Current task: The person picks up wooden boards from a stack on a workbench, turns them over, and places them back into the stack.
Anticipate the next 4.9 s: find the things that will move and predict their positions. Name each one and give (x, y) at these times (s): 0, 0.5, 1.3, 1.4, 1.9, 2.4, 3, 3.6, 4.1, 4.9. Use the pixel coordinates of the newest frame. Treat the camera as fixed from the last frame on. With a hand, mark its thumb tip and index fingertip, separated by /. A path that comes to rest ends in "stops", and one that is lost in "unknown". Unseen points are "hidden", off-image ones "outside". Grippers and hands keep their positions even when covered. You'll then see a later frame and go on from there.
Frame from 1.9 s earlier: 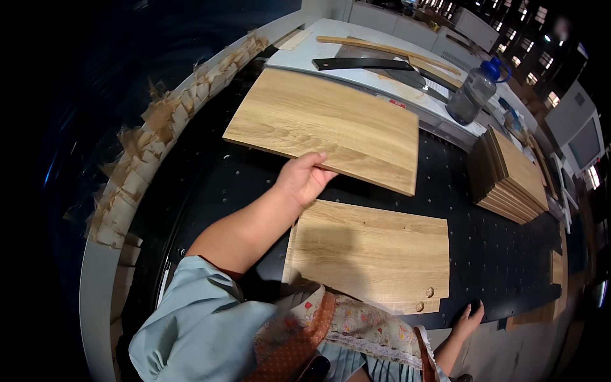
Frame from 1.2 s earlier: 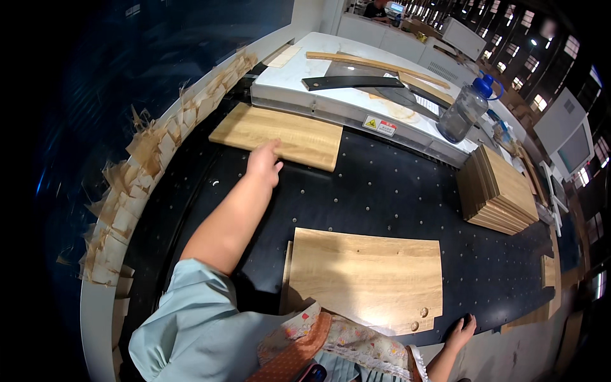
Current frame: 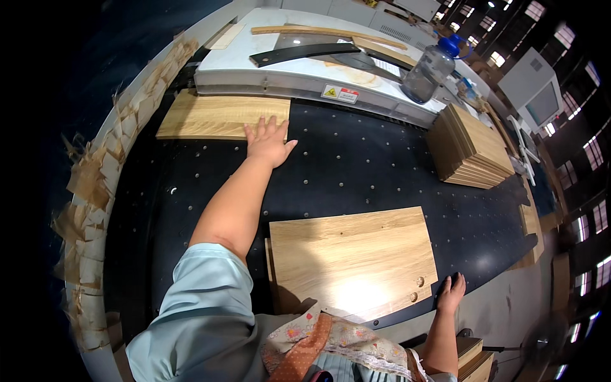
oak-grain wooden board: (227, 117) (233, 118) (213, 138) hidden hidden hidden hidden hidden hidden hidden
wooden board with hinge holes: (355, 263) (355, 263) (367, 263) (364, 261) (363, 273) (366, 276) (374, 281) (393, 271) (402, 263) (402, 263)
left hand: (293, 142)/(284, 121) (292, 148)/(282, 121) (272, 319)/(250, 273) (277, 332)/(262, 290) (272, 329)/(267, 311) (273, 326)/(265, 307) (275, 341)/(270, 324) (296, 328)/(294, 310) (279, 313)/(265, 293) (302, 313)/(289, 302)
right hand: (449, 279)/(459, 273) (443, 279)/(455, 274) (422, 281)/(430, 255) (412, 294)/(425, 258) (414, 295)/(422, 277) (415, 294)/(424, 279) (421, 301)/(429, 286) (431, 297)/(440, 282) (425, 296)/(436, 278) (418, 298)/(433, 277)

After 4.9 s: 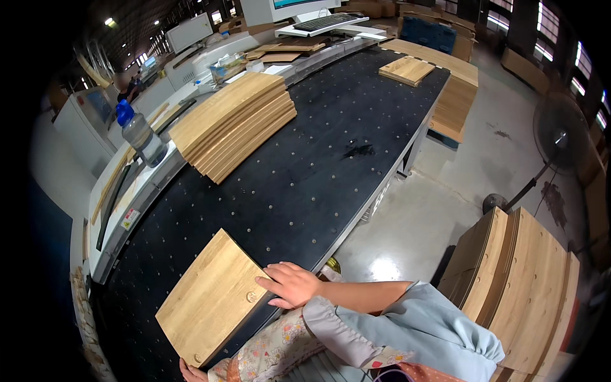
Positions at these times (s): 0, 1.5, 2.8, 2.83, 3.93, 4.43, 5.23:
left hand: (188, 364)/(184, 360) (187, 352)/(183, 347) (187, 361)/(183, 356) (187, 361)/(182, 356) (208, 322)/(192, 310) (200, 342)/(181, 331) (213, 367)/(186, 351)
right hand: (273, 301)/(258, 277) (269, 303)/(259, 276) (270, 293)/(272, 268) (269, 293)/(270, 268) (263, 293)/(263, 276) (265, 294)/(261, 274) (279, 290)/(273, 268)

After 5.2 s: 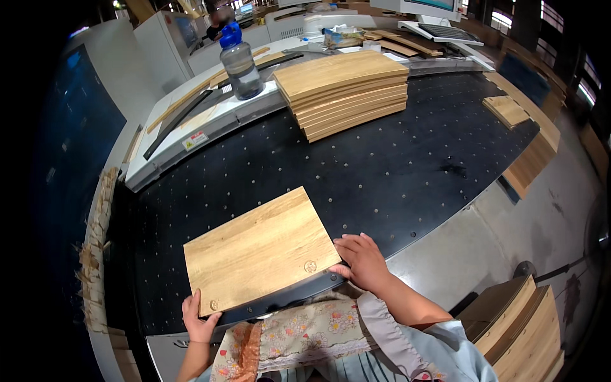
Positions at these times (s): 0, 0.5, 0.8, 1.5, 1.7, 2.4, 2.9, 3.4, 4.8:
left hand: (218, 317)/(198, 292) (219, 316)/(197, 291) (215, 309)/(196, 285) (210, 287)/(201, 272) (212, 284)/(203, 270) (210, 284)/(202, 268) (207, 286)/(200, 271) (201, 288)/(195, 273) (197, 286)/(186, 269)
right hand: (332, 270)/(336, 246) (334, 267)/(335, 248) (330, 267)/(336, 246) (315, 267)/(326, 256) (315, 267)/(328, 256) (316, 268)/(331, 258) (319, 268)/(331, 257) (319, 269)/(332, 259) (322, 259)/(333, 257)

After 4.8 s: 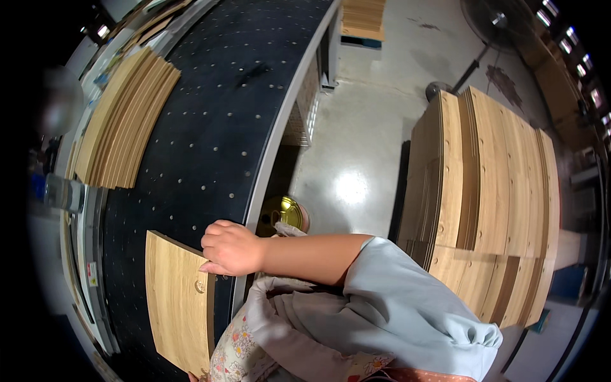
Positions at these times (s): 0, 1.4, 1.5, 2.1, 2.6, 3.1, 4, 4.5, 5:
left hand: (195, 363)/(179, 361) (256, 166)/(225, 132) (254, 167)/(217, 136) unknown
right hand: (208, 269)/(216, 256) (410, 170)/(413, 175) (401, 170)/(404, 176) (410, 165)/(413, 170) (416, 161)/(420, 167) (402, 177)/(404, 182) (399, 210)/(401, 214) (404, 210)/(407, 215) (375, 211)/(380, 217)

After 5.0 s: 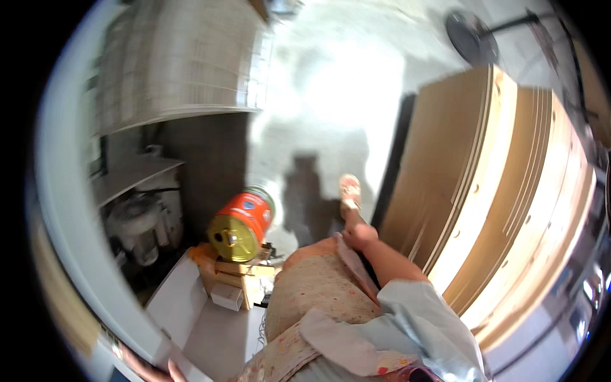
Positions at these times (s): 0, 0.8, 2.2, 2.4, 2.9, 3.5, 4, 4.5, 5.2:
oak-grain wooden board: hidden outside (140, 367) (157, 381) outside outside (189, 376) stops
left hand: (167, 361)/(130, 348) outside outside/(166, 380) outside outside outside outside outside outside
right hand: (343, 234)/(350, 237) outside (122, 354)/(114, 340) (132, 373)/(119, 359) outside/(157, 375) outside/(128, 373) unknown

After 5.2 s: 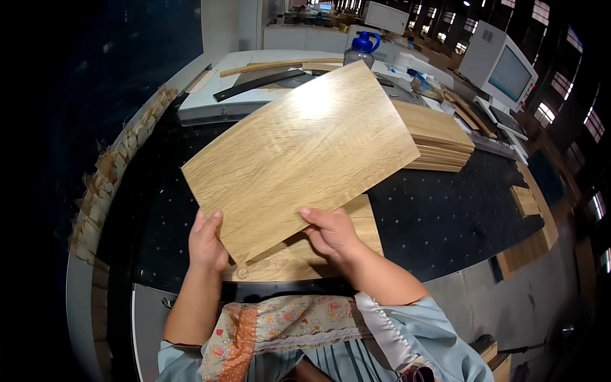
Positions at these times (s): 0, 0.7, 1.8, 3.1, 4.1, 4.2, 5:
plain light wooden board: (298, 160) (262, 176) (246, 169) (212, 149) (202, 142) (203, 141) (196, 142)
left hand: (218, 210)/(220, 192) (206, 210)/(205, 187) (208, 183)/(208, 172) (233, 169)/(235, 154) (242, 156)/(234, 140) (243, 156)/(234, 140) (209, 153)/(207, 139)
right hand: (306, 207)/(301, 194) (308, 202)/(296, 190) (280, 147)/(267, 162) (419, 263)/(424, 257) (424, 266)/(428, 263) (424, 267)/(427, 263) (402, 252)/(401, 247)

